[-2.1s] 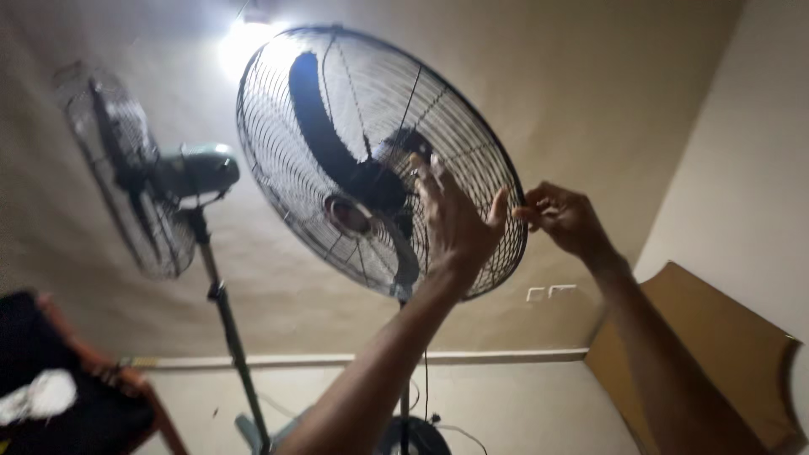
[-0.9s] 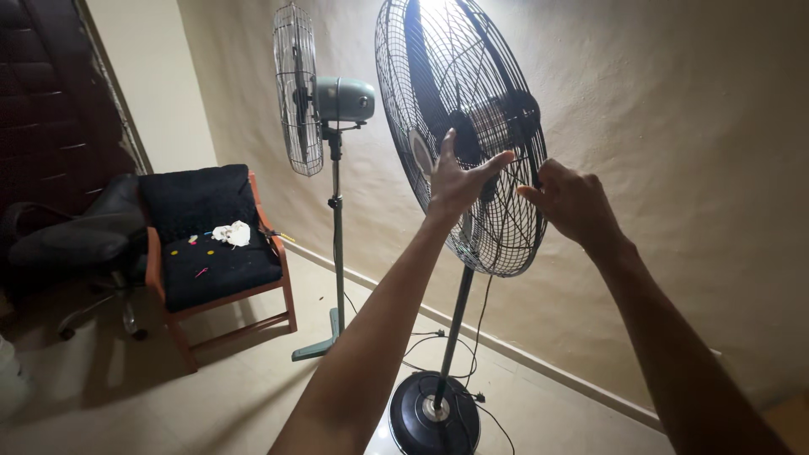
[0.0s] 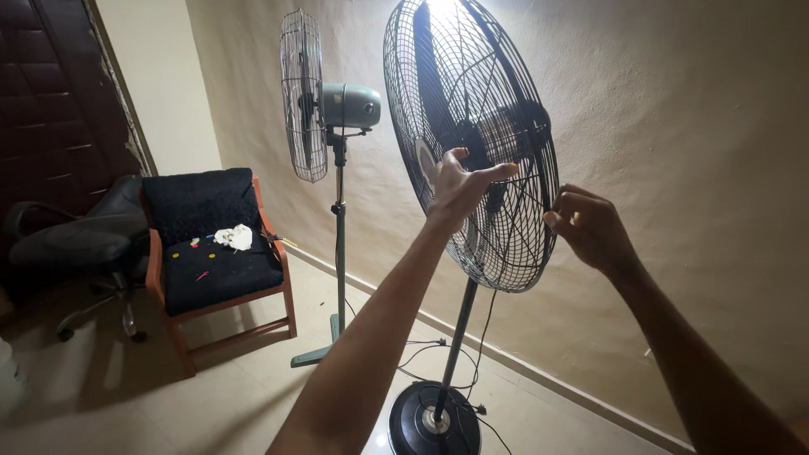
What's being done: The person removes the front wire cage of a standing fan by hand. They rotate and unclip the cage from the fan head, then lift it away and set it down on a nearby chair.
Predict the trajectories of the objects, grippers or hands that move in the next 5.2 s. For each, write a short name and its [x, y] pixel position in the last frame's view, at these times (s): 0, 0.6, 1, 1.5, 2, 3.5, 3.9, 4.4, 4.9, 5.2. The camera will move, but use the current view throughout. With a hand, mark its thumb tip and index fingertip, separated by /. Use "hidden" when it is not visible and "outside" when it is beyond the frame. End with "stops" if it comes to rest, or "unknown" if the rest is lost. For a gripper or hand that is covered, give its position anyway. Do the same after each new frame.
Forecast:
black wire fan cage with red logo: [463, 145] [463, 138] [463, 131] [454, 123] [483, 128] [460, 208] stops
left hand: [514, 169]/[462, 157] [519, 163]/[462, 152] [495, 124]/[464, 126] [444, 113]/[442, 94] [432, 158]/[445, 157] [456, 210]/[475, 225] [476, 233]/[496, 255] [434, 237]/[471, 255] [417, 260]/[453, 277] [421, 269]/[457, 285]
right hand: [547, 214]/[559, 222] [554, 213]/[564, 205] [554, 191]/[573, 159] [531, 160]/[587, 123] [517, 215]/[568, 186] [475, 299]/[499, 308] [510, 320]/[532, 332] [518, 336]/[534, 345] [500, 360]/[496, 353] [504, 372]/[496, 357]

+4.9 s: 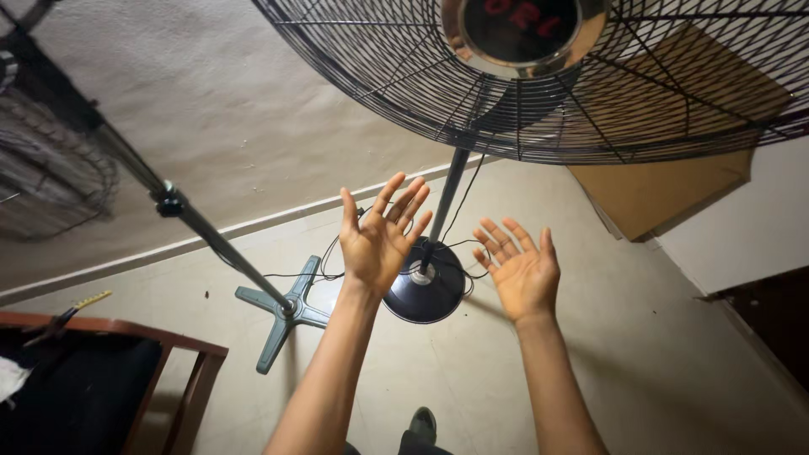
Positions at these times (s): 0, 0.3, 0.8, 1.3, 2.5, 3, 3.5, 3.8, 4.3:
black wire fan cage with red logo: [531, 44] [531, 44] [531, 44] [531, 44] [467, 70] [474, 78] [512, 84] [545, 96] [551, 100]
left hand: [341, 192]/[404, 174] [346, 198]/[406, 179] [368, 170]/[414, 161] [344, 143]/[380, 140] [430, 177]/[485, 174] [425, 184]/[484, 190] [419, 183]/[486, 174] [412, 185]/[478, 166] [411, 191]/[473, 158]
right hand: [548, 226]/[504, 219] [551, 234]/[498, 223] [560, 208]/[512, 187] [597, 196]/[552, 169] [588, 161]/[573, 161] [557, 165]/[556, 168] [553, 171]/[546, 172] [552, 170]/[539, 178] [536, 183]/[534, 197]

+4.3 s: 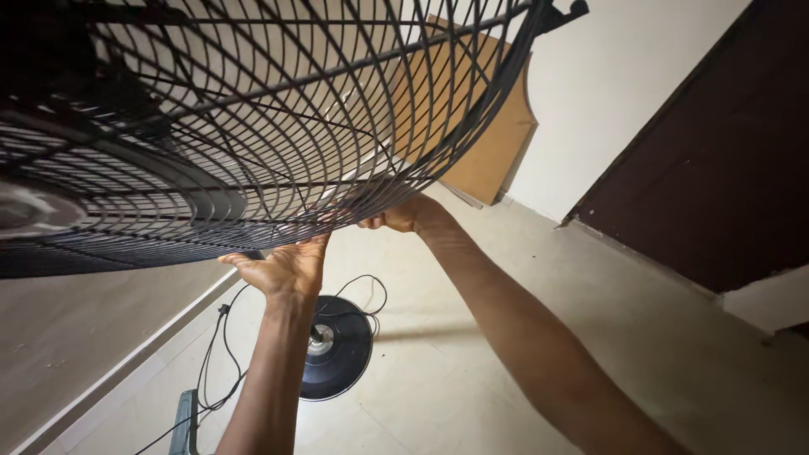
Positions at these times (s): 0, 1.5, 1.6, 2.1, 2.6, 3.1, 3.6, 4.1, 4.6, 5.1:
black wire fan cage with red logo: [190, 126] [182, 107] [210, 102] [224, 76] [230, 81] [260, 95] [243, 96] [245, 97] [254, 100] [251, 99]
left hand: [215, 264]/[275, 199] [66, 260]/[148, 224] [40, 249]/[135, 210] outside/[58, 189] outside/[33, 187] [108, 225]/[164, 199] [186, 223]/[198, 212] [188, 201]/[198, 198] [188, 196]/[209, 185] [179, 193]/[204, 190]
right hand: [348, 198]/[354, 212] [381, 199]/[342, 190] [372, 199]/[339, 189] [302, 218]/[269, 208] [311, 206]/[298, 189] [278, 227]/[268, 213] [268, 219]/[274, 217] [285, 217]/[281, 211] [286, 218]/[296, 228] [289, 219]/[301, 230]

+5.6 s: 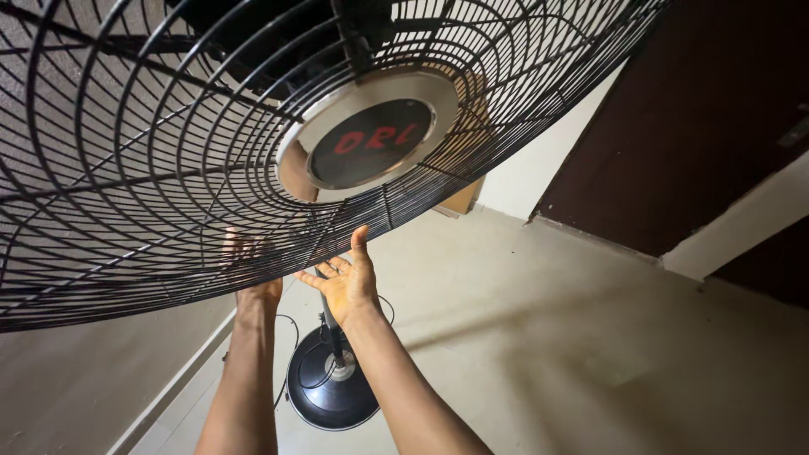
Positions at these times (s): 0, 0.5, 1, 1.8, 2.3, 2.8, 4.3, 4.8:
black wire fan cage with red logo: [329, 133] [326, 140] [327, 121] [327, 101] [319, 82] [313, 81] [293, 83] [292, 75]
left hand: [236, 232]/[247, 225] [219, 244]/[246, 249] [189, 271]/[213, 261] outside/[44, 224] outside outside outside outside
right hand: [368, 232]/[353, 246] [369, 232]/[356, 244] [359, 225]/[342, 236] [323, 240]/[277, 260] [249, 244]/[186, 282] [229, 251]/[131, 275] [224, 264]/[157, 250] [214, 264]/[134, 254]

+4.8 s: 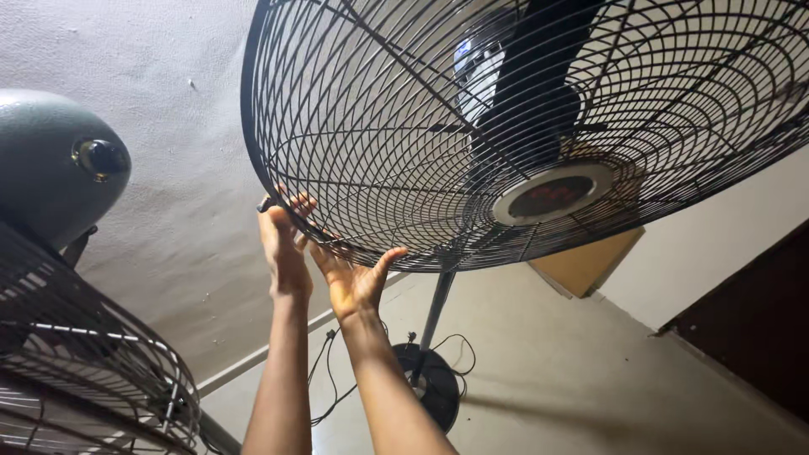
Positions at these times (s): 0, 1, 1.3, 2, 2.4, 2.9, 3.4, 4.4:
black wire fan cage with red logo: [525, 133] [531, 129] [534, 132] [543, 123] [574, 99] [545, 111] [535, 111] [633, 51]
left hand: [273, 214]/[282, 191] [329, 218]/[277, 206] [337, 228]/[278, 223] [258, 212]/[257, 213] [252, 218]/[289, 219] [269, 213]/[303, 236] [260, 205]/[233, 203] [376, 98]/[217, 30]
right hand: [407, 257]/[347, 228] [593, 256]/[569, 257] [595, 242]/[575, 247] [465, 236]/[499, 215] [477, 168]/[583, 145] [436, 276]/[410, 295] [431, 260]/[368, 283] [463, 80]/outside

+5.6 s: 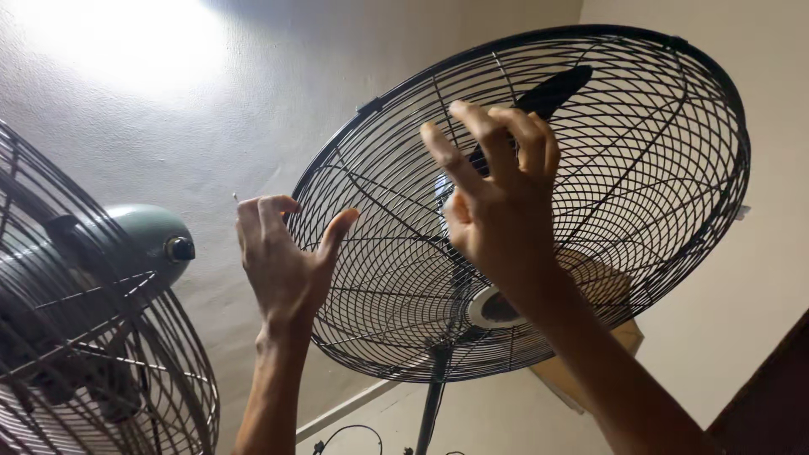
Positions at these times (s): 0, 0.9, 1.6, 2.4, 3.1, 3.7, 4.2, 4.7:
black wire fan cage with red logo: [521, 215] [508, 219] [506, 222] [515, 214] [522, 212] [525, 212] [529, 214] [523, 217]
left hand: [352, 216]/[294, 215] [343, 218]/[287, 201] [295, 194]/[291, 218] [289, 174]/[292, 203] [285, 169]/[287, 214] [287, 170]/[291, 216] [291, 162]/[291, 213] [291, 163]/[290, 211]
right hand: [472, 179]/[437, 130] [405, 216]/[387, 165] [349, 152]/[353, 108] [322, 138]/[339, 118] [311, 136]/[341, 120] [316, 121]/[360, 109] [321, 123]/[380, 108] [324, 137]/[381, 106]

